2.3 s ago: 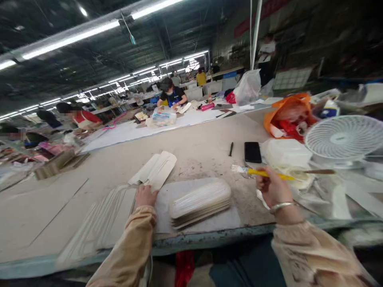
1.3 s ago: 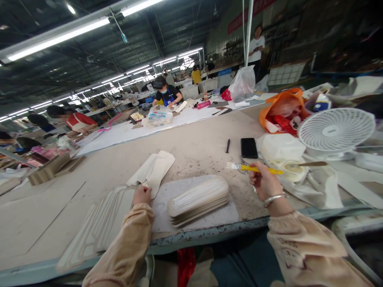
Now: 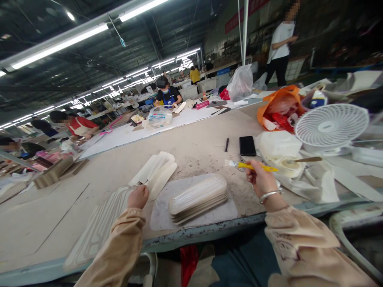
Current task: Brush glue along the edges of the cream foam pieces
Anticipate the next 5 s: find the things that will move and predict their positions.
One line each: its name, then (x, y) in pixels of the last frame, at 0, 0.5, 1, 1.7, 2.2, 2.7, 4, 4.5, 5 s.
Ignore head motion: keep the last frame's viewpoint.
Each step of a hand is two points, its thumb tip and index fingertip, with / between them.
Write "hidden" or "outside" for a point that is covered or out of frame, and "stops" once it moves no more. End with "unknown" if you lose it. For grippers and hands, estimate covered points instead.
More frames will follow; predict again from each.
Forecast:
yellow-handled glue brush: (251, 167) (242, 167) (233, 173) (225, 173) (222, 175) (214, 176) (232, 175) (239, 167) (246, 166)
cream foam strip: (153, 171) (188, 176) (200, 188) (196, 191) (196, 192) (192, 196) (197, 195) (207, 181) (214, 206)
tan rounded backing board: (197, 191) (197, 191) (197, 191) (197, 191) (197, 191) (197, 191) (202, 196) (220, 182) (218, 206)
left hand: (146, 188)/(148, 190) (164, 187)/(166, 187) (178, 192)/(179, 196) (171, 204)/(170, 200) (173, 205)/(171, 200) (173, 205)/(171, 200) (173, 205)/(168, 206) unknown
right hand: (251, 160)/(248, 164) (238, 167)/(235, 167) (222, 176)/(231, 173) (217, 177)/(222, 175) (217, 179)/(219, 176) (211, 186)/(209, 183) (219, 181)/(223, 177) (224, 170)/(234, 169) (233, 170)/(244, 168)

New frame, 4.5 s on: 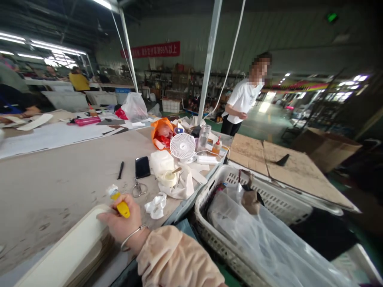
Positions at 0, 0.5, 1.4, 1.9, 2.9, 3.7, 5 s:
yellow-handled glue brush: (119, 202) (123, 200) (122, 204) (122, 201) stops
cream foam strip: (63, 251) outside outside outside outside (86, 282) outside
tan rounded backing board: (64, 254) outside outside outside outside outside outside
right hand: (95, 218)/(115, 207) (105, 213)/(123, 202) (113, 211)/(123, 205) (108, 217)/(123, 206) (111, 211)/(125, 204) (114, 211)/(127, 204) (109, 211)/(123, 203)

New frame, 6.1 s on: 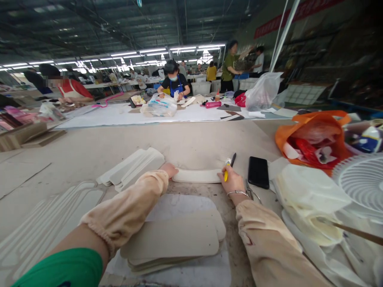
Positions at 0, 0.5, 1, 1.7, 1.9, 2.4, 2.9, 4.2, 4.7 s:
yellow-handled glue brush: (227, 171) (234, 169) (254, 201) (171, 245) (147, 246) (177, 238) (227, 241) (244, 240) (177, 274)
left hand: (180, 171)/(176, 174) (176, 167)/(173, 168) (131, 245)/(134, 215) (133, 270)/(137, 216) (133, 272)/(133, 214) (135, 270)/(132, 212) (136, 270)/(133, 215) (139, 263)/(133, 217) (139, 264)/(133, 217)
right hand: (221, 174)/(222, 172) (227, 173)/(228, 172) (244, 201)/(243, 200) (163, 240)/(168, 239) (139, 240)/(146, 243) (169, 232)/(174, 241) (215, 232)/(220, 241) (233, 230)/(238, 236) (170, 275)/(172, 281)

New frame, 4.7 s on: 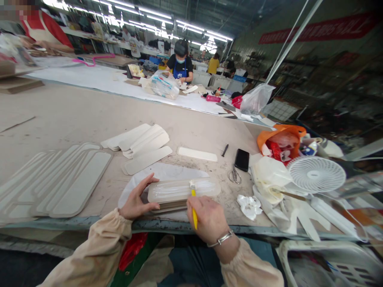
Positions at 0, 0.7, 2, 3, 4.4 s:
yellow-handled glue brush: (194, 205) (243, 194) (251, 187) (224, 185) (200, 192)
cream foam strip: (147, 140) (147, 140) (155, 164) (186, 188) (182, 189)
left hand: (158, 205)/(152, 174) (158, 208)/(154, 177) (148, 165)/(147, 156) (163, 184)/(162, 177) (160, 187)/(155, 185)
right hand: (191, 204)/(189, 210) (240, 188)/(238, 191) (248, 188)/(245, 185) (215, 187)/(219, 185) (193, 199)/(194, 197)

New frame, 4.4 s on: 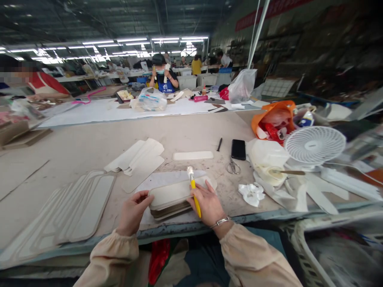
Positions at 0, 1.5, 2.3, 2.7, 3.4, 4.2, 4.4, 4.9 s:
yellow-handled glue brush: (195, 191) (241, 177) (239, 178) (238, 177) (240, 178) (225, 155) (220, 149) (217, 147)
cream foam strip: (178, 192) (199, 187) (192, 187) (191, 188) (195, 187) (188, 162) (191, 155) (193, 154)
tan rounded backing board: (180, 195) (199, 188) (192, 189) (191, 189) (195, 189) (188, 163) (191, 157) (193, 155)
left hand: (155, 195)/(152, 194) (167, 191)/(170, 188) (164, 194)/(165, 190) (165, 196)/(166, 191) (166, 196)/(168, 190) (168, 159)/(165, 162) (176, 153)/(169, 155) (178, 153)/(174, 154)
right hand: (190, 199)/(190, 197) (229, 176)/(238, 176) (225, 177)/(235, 177) (226, 176)/(235, 177) (229, 177)/(236, 177) (215, 158)/(222, 157) (213, 151)/(219, 151) (211, 149)/(214, 148)

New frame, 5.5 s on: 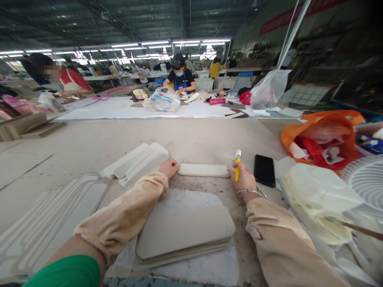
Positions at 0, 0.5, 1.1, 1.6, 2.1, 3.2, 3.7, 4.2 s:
yellow-handled glue brush: (238, 166) (258, 208) (193, 235) (168, 231) (222, 219) (187, 237) (252, 230) (187, 234)
left hand: (180, 166)/(178, 165) (131, 253)/(142, 211) (150, 263)/(146, 219) (150, 260)/(143, 214) (151, 255)/(145, 214) (151, 258)/(144, 215) (151, 254)/(146, 215) (151, 252)/(145, 214)
right hand: (229, 169)/(233, 166) (260, 204)/(249, 197) (189, 232)/(186, 229) (165, 226)/(170, 229) (217, 214)/(221, 218) (182, 233)/(187, 235) (246, 224)/(249, 224) (183, 229)/(186, 230)

